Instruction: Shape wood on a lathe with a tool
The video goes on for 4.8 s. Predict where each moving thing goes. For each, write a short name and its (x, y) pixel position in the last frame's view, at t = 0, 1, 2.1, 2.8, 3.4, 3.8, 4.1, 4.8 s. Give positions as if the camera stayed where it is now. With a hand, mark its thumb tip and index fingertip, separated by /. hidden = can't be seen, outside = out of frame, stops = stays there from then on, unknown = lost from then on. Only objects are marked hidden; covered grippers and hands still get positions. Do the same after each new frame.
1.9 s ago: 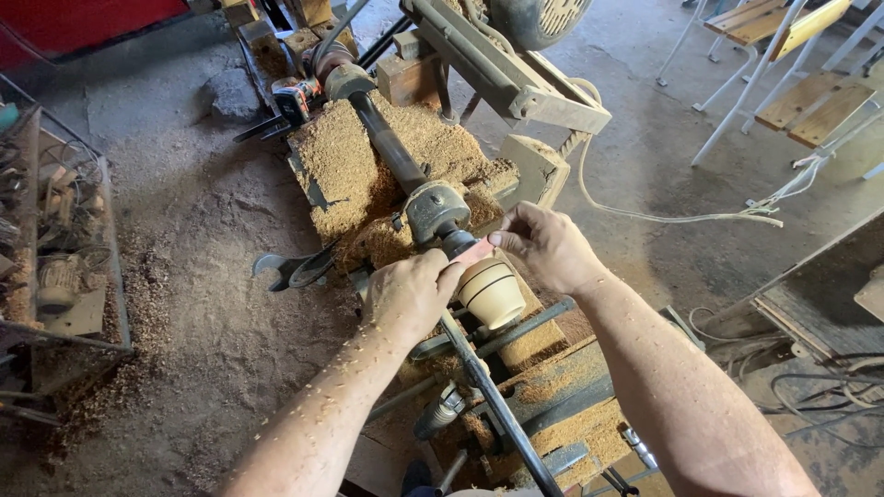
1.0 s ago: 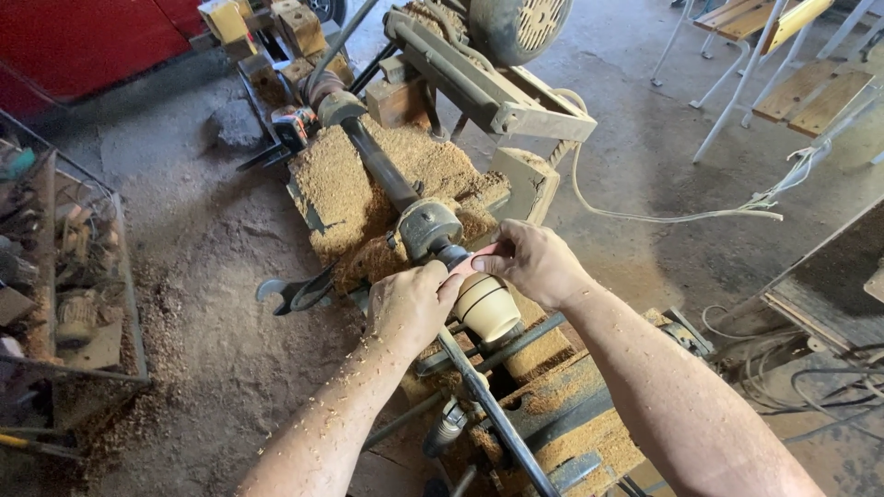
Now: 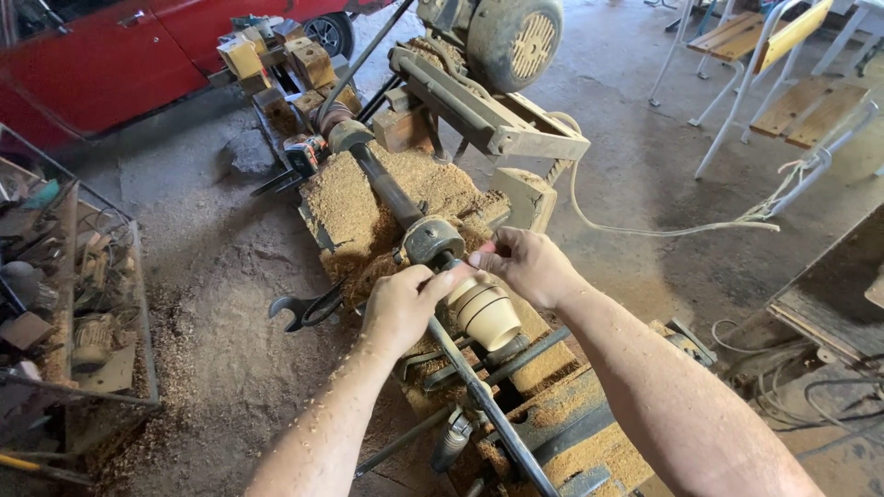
reddish sandpaper strip: (467, 265) (453, 277) (467, 278) (460, 272) (454, 277) (452, 280) (468, 287) hidden
left hand: (452, 281)/(440, 292) (443, 288)/(432, 308) (456, 293)/(441, 303) (446, 282)/(438, 293) (444, 281)/(436, 296) (441, 283)/(434, 292) (457, 318)/(453, 294) (451, 324)/(457, 298)
right hand: (467, 260)/(486, 263) (458, 266)/(471, 276) (473, 277)/(495, 258) (468, 267)/(493, 253) (449, 271)/(469, 275) (453, 268)/(469, 279) (477, 269)/(494, 282) (453, 318)/(465, 301)

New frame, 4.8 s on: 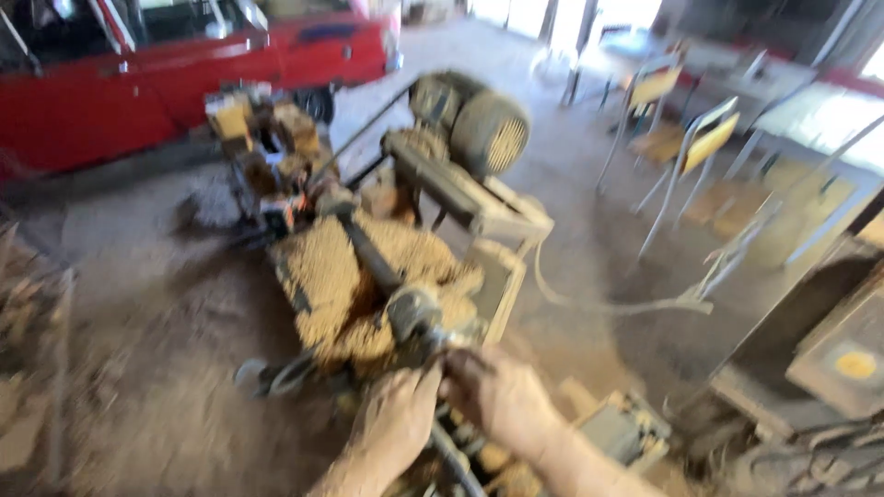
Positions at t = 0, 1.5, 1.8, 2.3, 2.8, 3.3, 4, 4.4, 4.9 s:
left hand: (434, 389)/(439, 363) (455, 381)/(443, 357) (439, 395)/(446, 354) (428, 399)/(445, 360) (454, 391)/(433, 395) (443, 402)/(431, 401) (433, 393)/(454, 362) (434, 397)/(455, 365) (440, 409)/(466, 375)
right hand: (440, 382)/(450, 366) (439, 391)/(439, 363) (444, 400)/(449, 365) (449, 414)/(456, 368) (445, 408)/(452, 361) (453, 408)/(459, 366) (461, 409)/(467, 364) (462, 414)/(468, 367) (465, 419)/(471, 374)

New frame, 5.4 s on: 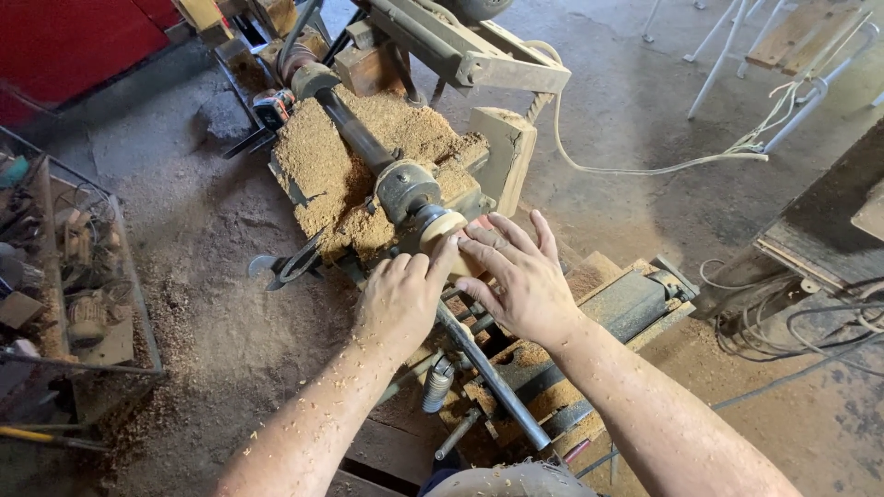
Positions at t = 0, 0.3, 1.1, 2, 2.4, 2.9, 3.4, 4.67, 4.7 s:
reddish sandpaper strip: (471, 229) (490, 257) (460, 261) (446, 244) (431, 231) (428, 230) (439, 229) (529, 326) (531, 324)
left hand: (430, 277)/(451, 241) (451, 303)/(474, 267) (452, 263)/(440, 277) (439, 246)/(423, 259) (424, 237)/(406, 252) (422, 235)/(402, 253) (415, 235)/(417, 248) (540, 398)/(538, 368) (550, 408)/(546, 370)
right hand: (455, 285)/(461, 242) (478, 309)/(484, 272) (465, 257)/(495, 246) (445, 238)/(476, 226) (442, 230)/(467, 210) (439, 229)/(464, 207) (449, 219)/(469, 203) (540, 298)/(524, 318) (542, 296)/(526, 317)

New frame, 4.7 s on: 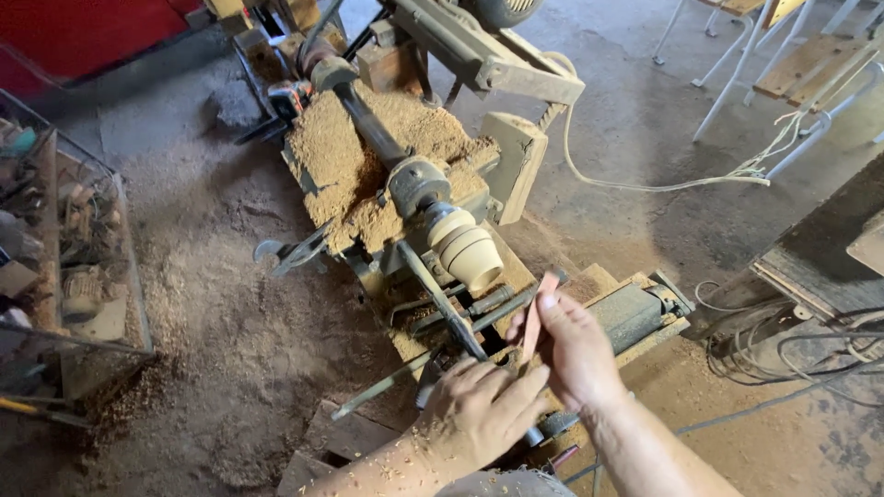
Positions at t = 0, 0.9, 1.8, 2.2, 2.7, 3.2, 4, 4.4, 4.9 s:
reddish sandpaper strip: (535, 320) (493, 278) (505, 267) (505, 261) (500, 263) (499, 274) (496, 274) (500, 270) (503, 258)
left hand: (549, 402)/(548, 364) (535, 377)/(531, 322) (538, 360)/(539, 293) (535, 360)/(539, 290) (532, 360)/(538, 289) (524, 355)/(529, 291) (519, 353)/(524, 295) (528, 355)/(531, 290) (532, 357)/(538, 288)
right hand: (546, 296)/(530, 314) (491, 274)/(511, 297) (507, 267)/(507, 285) (503, 257)/(491, 283) (500, 258)/(492, 287) (503, 271)/(528, 290) (513, 281)/(522, 293) (511, 265)/(529, 288) (499, 255)/(484, 278)

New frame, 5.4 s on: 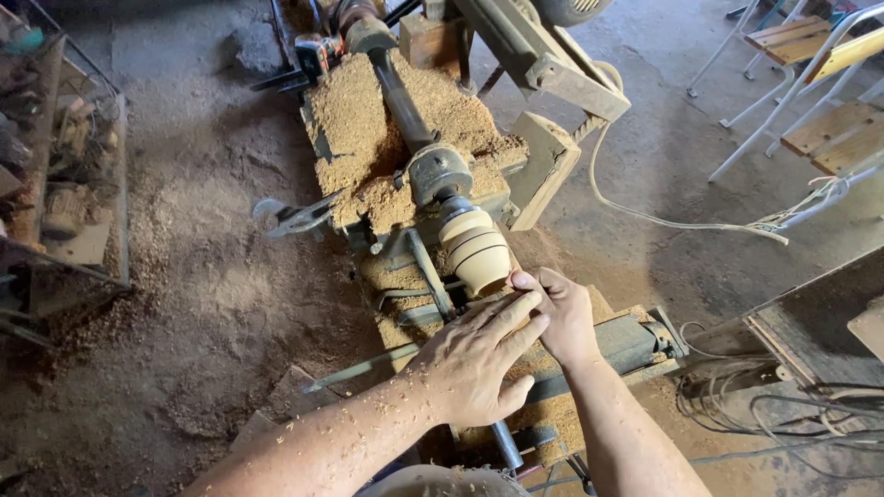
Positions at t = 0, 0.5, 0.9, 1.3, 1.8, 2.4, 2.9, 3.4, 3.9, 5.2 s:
reddish sandpaper strip: (512, 279) (505, 284) (512, 279) (505, 289) (489, 291) (487, 271) (491, 266) (492, 265) (482, 253) (469, 242)
left hand: (532, 377)/(546, 318) (507, 371)/(521, 322) (501, 363)/(503, 322) (472, 315)/(479, 321) (470, 310)/(450, 314) (467, 273)/(446, 281) (480, 267)/(457, 274) (482, 267)/(453, 286) (470, 256)/(441, 274) (442, 267)/(463, 239)
right hand: (516, 277)/(541, 308) (514, 289)/(520, 301) (514, 292)/(529, 308) (524, 283)/(536, 277) (513, 284)/(523, 285) (510, 262)/(519, 270) (507, 258)/(524, 269) (507, 256)/(519, 268) (499, 246)/(515, 255) (482, 226)/(498, 240)

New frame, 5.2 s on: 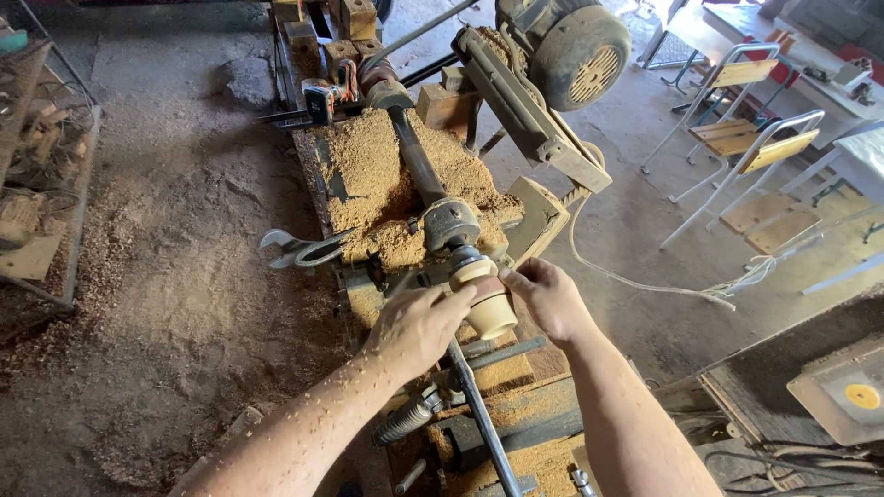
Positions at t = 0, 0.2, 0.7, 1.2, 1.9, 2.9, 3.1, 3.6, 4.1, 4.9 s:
reddish sandpaper strip: (485, 287) (484, 279) (500, 306) (488, 284) (479, 266) (480, 263) (478, 267) (477, 266) (493, 279) (485, 290)
left hand: (460, 308)/(481, 284) (458, 301)/(477, 284) (459, 331)/(494, 309) (459, 300)/(468, 294) (466, 275)/(449, 280) (467, 268)/(449, 270) (470, 276)/(450, 272) (465, 269)/(452, 268) (477, 302)/(476, 285) (462, 300)/(482, 278)
right hand: (498, 273)/(508, 287) (497, 270)/(509, 283) (512, 295)/(521, 310) (503, 277)/(516, 276) (490, 265)/(507, 263) (480, 249)/(493, 267) (488, 258)/(502, 262) (487, 261)/(505, 260) (501, 260)/(510, 274) (481, 310)/(491, 276)

